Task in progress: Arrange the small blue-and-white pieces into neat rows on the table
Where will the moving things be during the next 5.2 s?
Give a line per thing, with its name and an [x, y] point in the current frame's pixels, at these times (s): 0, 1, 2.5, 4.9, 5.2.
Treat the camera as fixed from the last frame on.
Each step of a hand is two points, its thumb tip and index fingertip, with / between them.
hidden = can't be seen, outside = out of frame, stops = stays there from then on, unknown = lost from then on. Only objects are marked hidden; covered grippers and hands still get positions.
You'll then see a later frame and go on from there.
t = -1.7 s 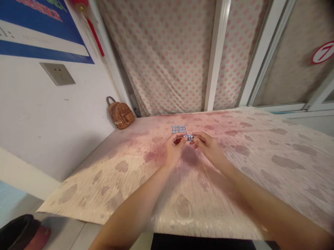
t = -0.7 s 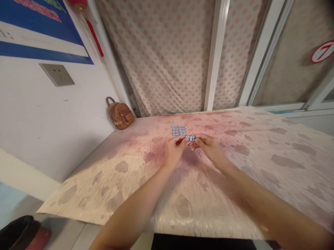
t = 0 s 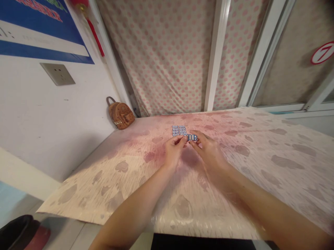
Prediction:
small stack of blue-and-white pieces: [192, 138] [193, 138] [190, 136] [183, 137] [182, 137]
left hand: [188, 136]/[189, 138] [188, 136]/[190, 137] [186, 135]/[188, 137] [176, 136]/[174, 137] [173, 130]/[172, 127]
right hand: [192, 141]/[189, 133] [192, 141]/[189, 135] [193, 137]/[192, 140] [198, 137]/[198, 139] [202, 135]/[202, 138]

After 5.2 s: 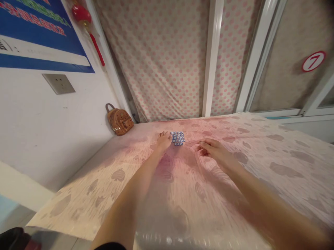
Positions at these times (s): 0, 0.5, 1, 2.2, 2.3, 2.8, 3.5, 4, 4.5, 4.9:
group of blue-and-white pieces: [177, 137] [180, 136] [179, 147] [171, 156] [174, 158] [183, 159] [177, 158] [182, 159] [184, 160] [187, 161]
left hand: [171, 136]/[170, 133] [186, 137]/[183, 133] [181, 166]/[184, 156] [179, 134]/[177, 132] [186, 136]/[185, 133] [182, 152]/[187, 148] [180, 139]/[183, 143] [193, 157]/[191, 147] [186, 178]/[181, 163] [184, 166]/[177, 153]
right hand: [199, 142]/[198, 145] [206, 145]/[205, 149] [206, 147]/[206, 151] [205, 151]/[204, 157] [205, 151]/[204, 157] [204, 151]/[204, 157] [204, 153]/[204, 159] [207, 151]/[206, 156] [207, 153]/[205, 157] [208, 156]/[207, 160]

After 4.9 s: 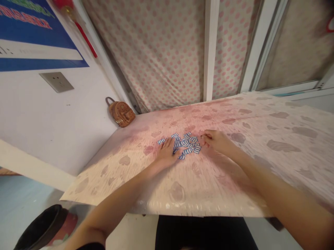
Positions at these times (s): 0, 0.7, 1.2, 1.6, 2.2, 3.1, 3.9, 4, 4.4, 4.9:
left hand: [183, 150]/[177, 139] [183, 148]/[180, 139] [173, 139]/[170, 134] [185, 149]/[182, 141] [187, 153]/[180, 143] [181, 143]/[178, 138] [185, 149]/[184, 139] [189, 150]/[189, 140] [183, 151]/[176, 141] [182, 138]/[183, 137]
right hand: [205, 138]/[204, 143] [204, 137]/[202, 141] [207, 138]/[205, 139] [201, 141]/[198, 141] [205, 133]/[201, 135] [205, 135]/[201, 136] [204, 137]/[200, 136] [204, 137]/[201, 136] [204, 137]/[200, 135] [208, 134]/[203, 134]

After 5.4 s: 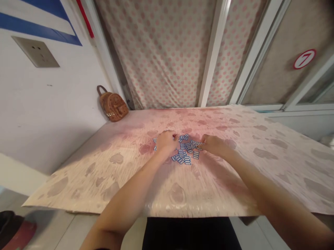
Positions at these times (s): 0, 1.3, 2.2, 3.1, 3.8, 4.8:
small stack of blue-and-white pieces: hidden [186, 138] [179, 134] [179, 135] [182, 138] [183, 136]
right hand: [202, 146]/[203, 144] [191, 140]/[189, 139] [189, 147]/[187, 142] [189, 149]/[187, 144] [190, 142]/[188, 145] [188, 140]/[189, 142]

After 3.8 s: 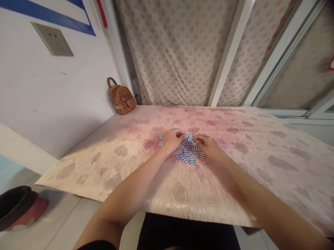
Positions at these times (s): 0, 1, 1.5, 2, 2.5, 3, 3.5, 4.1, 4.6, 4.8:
small stack of blue-and-white pieces: [188, 136] [189, 135] [188, 133] [188, 132] [194, 134] [195, 135] [192, 132] [187, 129] [192, 135] [193, 134]
left hand: [185, 136]/[186, 137] [186, 133]/[186, 136] [185, 131]/[185, 135] [185, 130]/[185, 132] [191, 133]/[192, 134] [192, 133]/[192, 136] [189, 131]/[189, 133] [185, 128]/[185, 131] [190, 134]/[190, 135] [192, 135]/[192, 137]
right hand: [196, 142]/[194, 144] [195, 139]/[196, 142] [194, 141]/[197, 143] [192, 144]/[197, 146] [197, 136]/[199, 141] [195, 139]/[192, 133] [198, 139]/[193, 135] [190, 149]/[190, 149] [196, 137]/[198, 143] [197, 137]/[200, 144]

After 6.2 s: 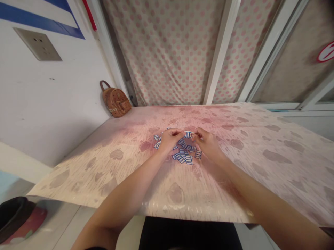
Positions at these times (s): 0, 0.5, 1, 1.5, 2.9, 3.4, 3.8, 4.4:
small stack of blue-and-white pieces: [188, 134] [183, 130] [184, 131] [189, 132] [190, 132] [190, 133] [183, 129] [180, 127]
left hand: [186, 133]/[186, 134] [179, 129]/[180, 130] [179, 131]/[181, 132] [184, 131]/[185, 132] [185, 132]/[186, 133] [186, 132]/[187, 133] [180, 129]/[180, 130] [177, 127]/[177, 128]
right hand: [194, 135]/[193, 139] [187, 147]/[184, 144] [194, 134]/[194, 135] [193, 134]/[196, 137] [191, 136]/[193, 133] [192, 138]/[186, 131] [204, 132]/[200, 130] [197, 142]/[195, 141]

